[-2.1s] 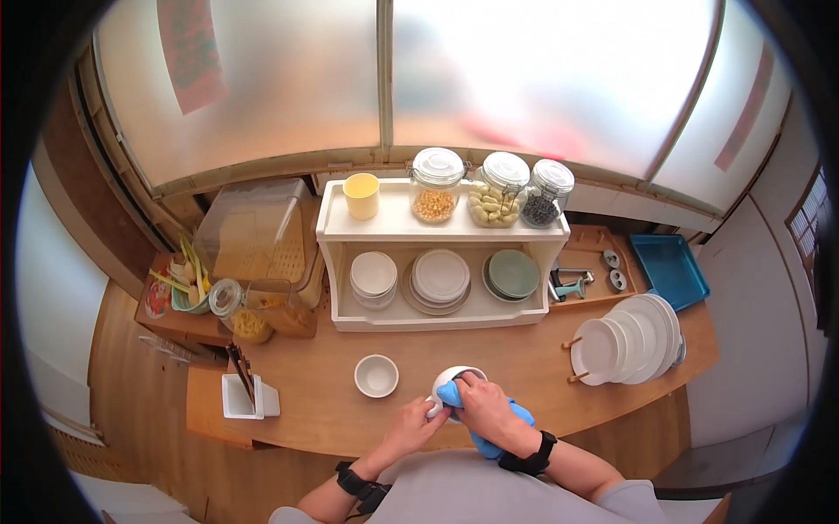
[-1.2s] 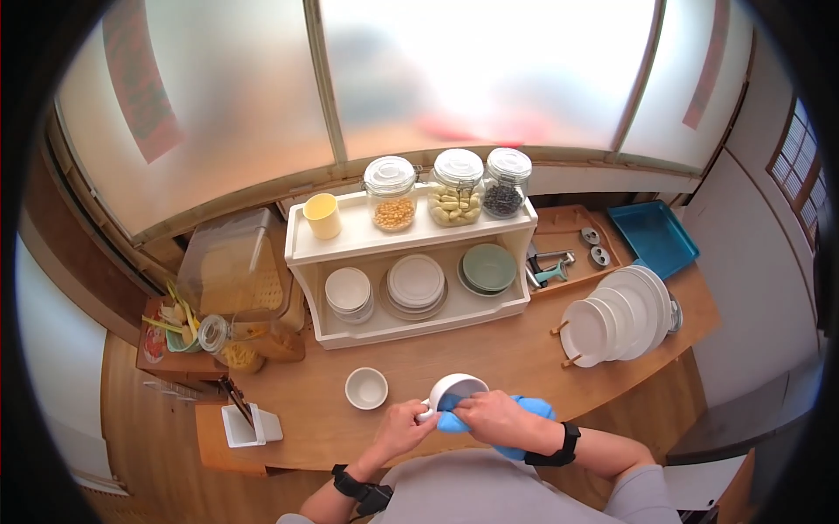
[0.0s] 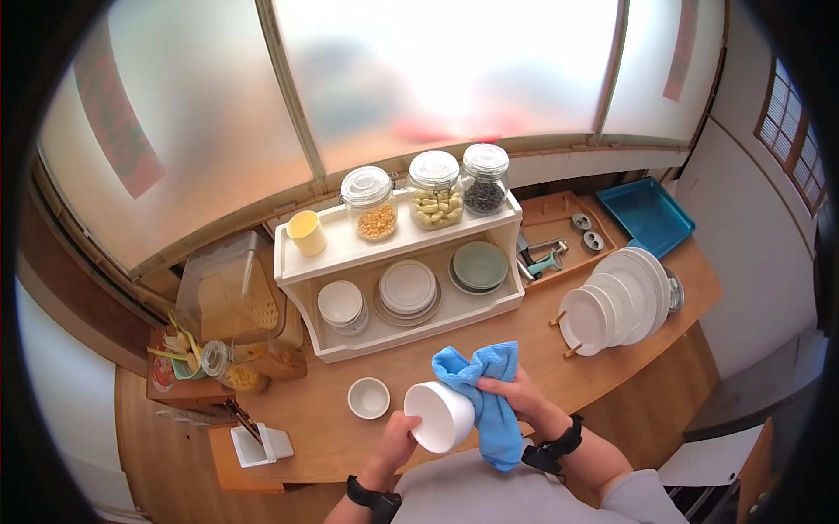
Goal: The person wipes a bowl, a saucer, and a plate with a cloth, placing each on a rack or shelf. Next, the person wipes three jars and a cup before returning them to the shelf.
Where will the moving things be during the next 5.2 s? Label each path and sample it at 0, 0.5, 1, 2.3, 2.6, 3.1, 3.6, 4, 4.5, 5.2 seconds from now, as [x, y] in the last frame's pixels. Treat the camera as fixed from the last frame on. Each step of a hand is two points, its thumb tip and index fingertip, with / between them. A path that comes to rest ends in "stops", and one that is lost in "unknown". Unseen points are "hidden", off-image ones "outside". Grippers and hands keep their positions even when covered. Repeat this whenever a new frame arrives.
white cup with handle: [439, 417] [449, 431] [444, 434] [427, 393] [446, 390] [457, 369] [491, 265] [484, 262] stops
blue cloth: [488, 397] [481, 416] [485, 409] [498, 398] [497, 401] [535, 369] [558, 386] [558, 386] [557, 385] [541, 394]
left hand: [424, 417]/[438, 410] [436, 416]/[450, 411] [433, 420]/[443, 423] [414, 403]/[421, 417] [438, 405]/[435, 422] [443, 376]/[440, 395] [481, 263]/[473, 286] [478, 258]/[461, 267] [472, 265]/[457, 270] [359, 414]/[354, 410]
right hand: [478, 380]/[472, 366] [452, 405]/[445, 400] [467, 398]/[463, 389] [487, 390]/[485, 380] [463, 393]/[460, 380] [530, 369]/[535, 350] [539, 381]/[548, 367] [539, 380]/[547, 367] [539, 382]/[547, 366] [532, 380]/[542, 369]

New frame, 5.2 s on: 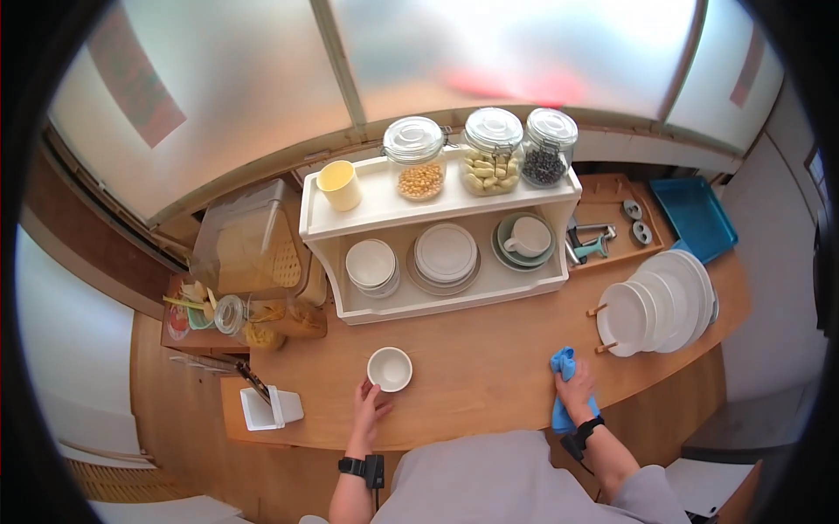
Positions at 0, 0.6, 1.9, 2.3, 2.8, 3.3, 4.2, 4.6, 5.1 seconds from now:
small white bowl with striped rim: [389, 369] [433, 398] [484, 399] [477, 413] [478, 447] [462, 417] [457, 400] [496, 428] [504, 370]
blue cloth: [566, 389] [484, 421] [536, 405] [554, 408] [503, 422] [510, 421] [521, 443] [552, 415] [582, 406]
left hand: [377, 386]/[372, 380] [426, 418]/[421, 382] [485, 425]/[474, 373] [464, 428]/[475, 385] [476, 416]/[477, 402] [461, 395]/[451, 392] [461, 384]/[450, 380] [503, 403]/[491, 394] [518, 373]/[514, 358]
right hand: [561, 373]/[573, 363] [483, 425]/[480, 407] [488, 415]/[479, 403] [530, 423]/[520, 416] [500, 417]/[490, 404] [493, 407]/[489, 396] [499, 425]/[496, 413] [540, 400]/[535, 389] [577, 401]/[578, 390]

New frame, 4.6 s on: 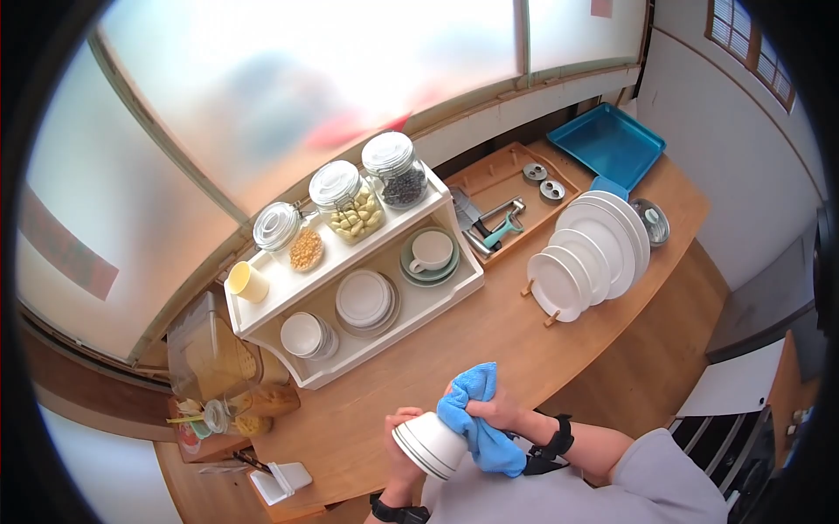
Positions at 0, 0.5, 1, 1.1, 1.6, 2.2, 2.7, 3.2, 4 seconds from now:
small white bowl with striped rim: [431, 444] [433, 386] [462, 382] [459, 381] [465, 372] [453, 363] [425, 250] [433, 238] [433, 242]
blue cloth: [478, 418] [496, 403] [501, 382] [500, 382] [506, 378] [525, 357] [550, 348] stops
left hand: [422, 422]/[410, 417] [438, 388]/[430, 376] [449, 388]/[453, 364] [453, 397]/[453, 366] [462, 396]/[439, 360] [438, 373]/[434, 350] [413, 262]/[414, 260] [419, 243]/[421, 245] [353, 320]/[351, 330]
right hand: [459, 408]/[451, 400] [489, 400]/[485, 390] [488, 365]/[486, 361] [490, 362]/[488, 358] [473, 382]/[471, 366] [507, 361]/[504, 351] [530, 350]/[531, 332] stops

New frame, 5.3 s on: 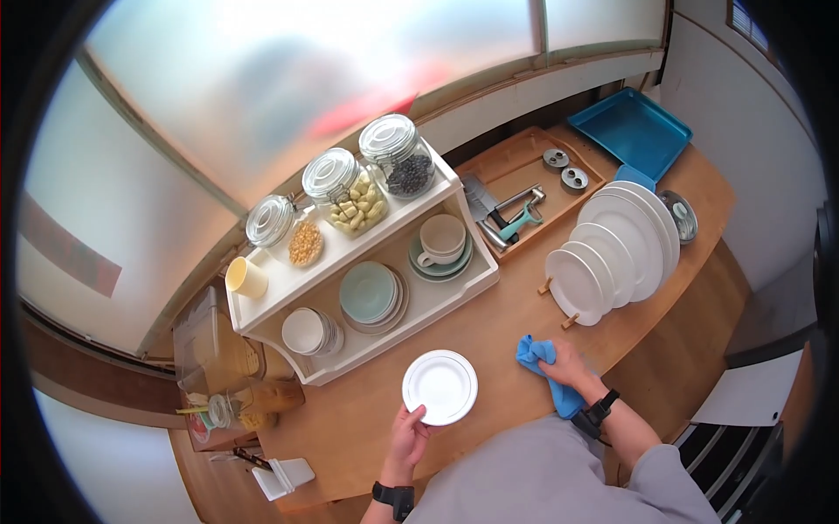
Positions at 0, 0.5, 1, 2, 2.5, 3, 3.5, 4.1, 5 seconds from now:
blue cloth: [551, 373] [497, 398] [495, 392] [498, 400] [496, 423] [492, 372] [521, 381] [544, 369] [537, 359]
small white plate with thin rim line: [439, 386] [460, 379] [467, 391] [454, 397] [439, 379] [480, 411] [411, 389] [371, 402] [376, 401]
left hand: [422, 407]/[422, 390] [444, 401]/[444, 386] [440, 399]/[449, 392] [427, 374]/[448, 371] [410, 364]/[428, 365] [451, 379]/[464, 384] [379, 386]/[390, 385] [349, 407]/[356, 415] [360, 425]/[362, 433]
right hand: [540, 363]/[544, 347] [470, 400]/[461, 384] [479, 412]/[463, 396] [481, 382]/[476, 370] [468, 399]/[465, 388] [475, 368]/[473, 363] [507, 370]/[505, 359] [527, 356]/[526, 334] [523, 348]/[516, 334]

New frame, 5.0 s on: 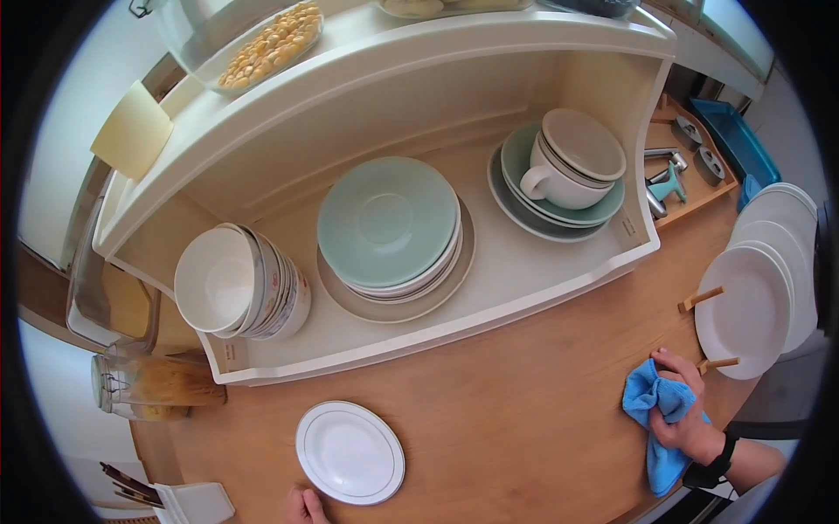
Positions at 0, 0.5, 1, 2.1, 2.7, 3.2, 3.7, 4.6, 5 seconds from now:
blue cloth: [659, 422] [661, 424] [650, 442] [634, 451] [634, 451] [634, 451] [634, 451] [597, 458] [595, 455]
pale green saucer: [388, 220] [388, 220] [388, 220] [388, 220] [388, 220] [388, 220] [388, 220] [388, 220] [359, 201]
left hand: [312, 491]/[316, 500] [313, 500]/[321, 509] outside outside outside outside outside [335, 232]/[322, 249] [301, 223]/[298, 231]
right hand: [658, 406]/[659, 380] [659, 415]/[662, 389] [642, 432]/[659, 398] outside outside outside outside/[690, 500] [592, 470]/[576, 420] [590, 467]/[575, 413]

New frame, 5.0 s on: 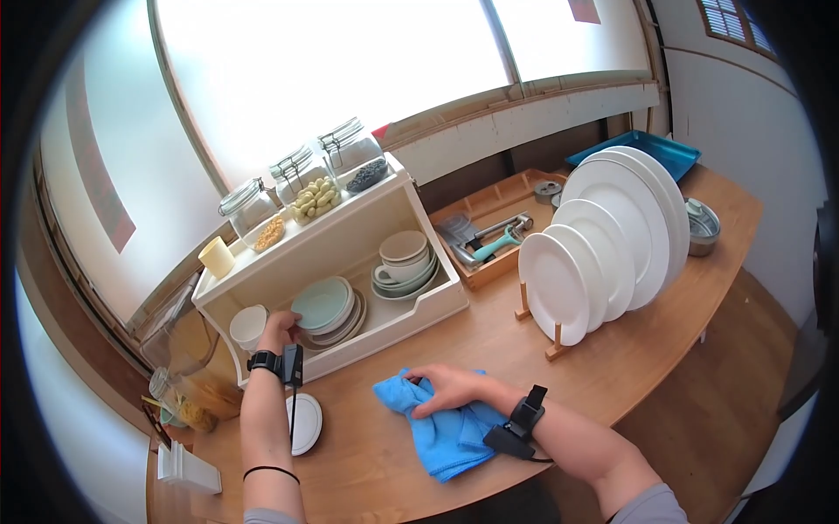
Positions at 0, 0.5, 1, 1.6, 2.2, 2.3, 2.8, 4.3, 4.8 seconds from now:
blue cloth: [443, 423] [439, 384] [413, 358] [385, 430] [381, 420] [398, 415] [391, 413] [401, 403] [401, 405]
pale green saucer: [321, 303] [336, 360] [355, 396] [365, 387] [372, 385] [365, 391] [347, 450] [292, 419] [293, 421]
left hand: [295, 315]/[294, 320] [316, 385]/[325, 368] [347, 426]/[351, 393] [355, 428]/[350, 389] [360, 434]/[365, 409] [354, 430]/[360, 406] [332, 441]/[322, 429] [270, 407]/[274, 413] [281, 418]/[282, 419]
right hand: [417, 415]/[403, 379] [427, 353]/[428, 329] [386, 347]/[392, 318] [364, 429]/[343, 412] [365, 432]/[340, 417] [374, 423]/[357, 408] [369, 428]/[365, 416] [392, 385]/[377, 372] [388, 386]/[377, 376]

